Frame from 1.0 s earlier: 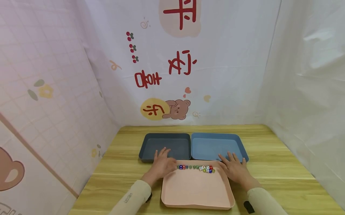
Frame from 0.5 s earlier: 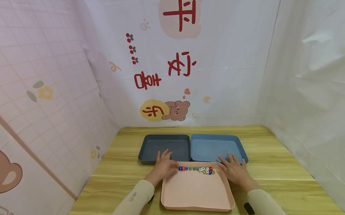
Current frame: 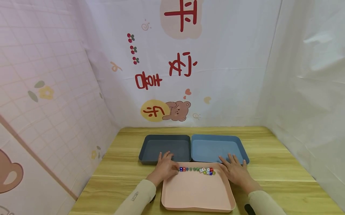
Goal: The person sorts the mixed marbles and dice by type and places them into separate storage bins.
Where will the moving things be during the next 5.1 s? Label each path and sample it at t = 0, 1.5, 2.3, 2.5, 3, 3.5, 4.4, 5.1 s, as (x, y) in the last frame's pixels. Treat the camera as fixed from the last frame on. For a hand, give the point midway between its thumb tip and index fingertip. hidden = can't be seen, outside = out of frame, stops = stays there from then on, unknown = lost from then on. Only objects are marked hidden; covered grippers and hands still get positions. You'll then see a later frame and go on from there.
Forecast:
green glass marble: (178, 169) (169, 152) (164, 142) hidden hidden hidden hidden hidden
left hand: (179, 172) (169, 154) (165, 143) (166, 141) (165, 140) (170, 145) (179, 165) (182, 171)

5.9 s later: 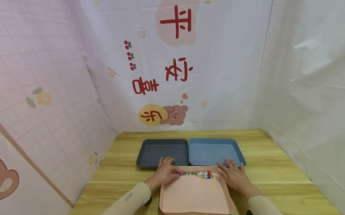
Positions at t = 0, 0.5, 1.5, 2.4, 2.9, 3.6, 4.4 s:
blue die: (179, 174) (178, 172) (184, 153) (201, 143) (198, 159) stops
left hand: (180, 176) (178, 174) (185, 156) (202, 146) (206, 144) (198, 144) (187, 151)

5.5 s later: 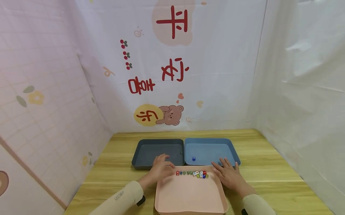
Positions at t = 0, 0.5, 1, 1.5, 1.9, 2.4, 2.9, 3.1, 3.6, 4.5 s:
red die: (177, 173) (177, 173) (178, 175) (177, 175) (177, 172) (179, 161) (188, 151) (191, 149) (196, 145) (198, 155)
left hand: (175, 172) (177, 175) (178, 178) (178, 178) (177, 175) (179, 164) (189, 153) (192, 152) (197, 147) (198, 145)

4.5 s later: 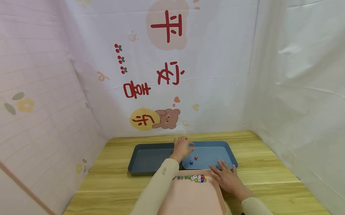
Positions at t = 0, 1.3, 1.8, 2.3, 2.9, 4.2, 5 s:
blue glass marble: (178, 178) (178, 178) (178, 178) (179, 177) (179, 178) (170, 168) (157, 149)
left hand: (195, 148) (177, 165) (178, 176) (179, 179) (179, 181) (171, 172) (157, 151)

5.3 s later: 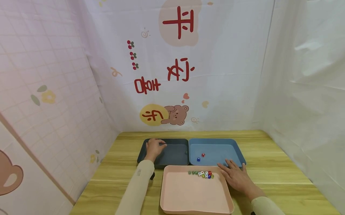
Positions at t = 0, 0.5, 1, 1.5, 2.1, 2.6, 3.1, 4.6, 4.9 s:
blue glass marble: (166, 144) (172, 147) (179, 151) (186, 155) stops
left hand: (166, 145) (165, 144) (168, 146) (172, 151) (178, 156) (187, 157) (191, 166) (187, 177) (187, 173)

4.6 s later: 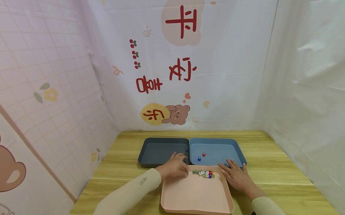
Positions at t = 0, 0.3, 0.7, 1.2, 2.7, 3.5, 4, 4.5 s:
green glass marble: (188, 173) (187, 171) (185, 165) (176, 156) (166, 142) stops
left hand: (188, 176) (188, 173) (185, 168) (176, 157) (165, 142) (178, 140) (191, 150) (198, 163)

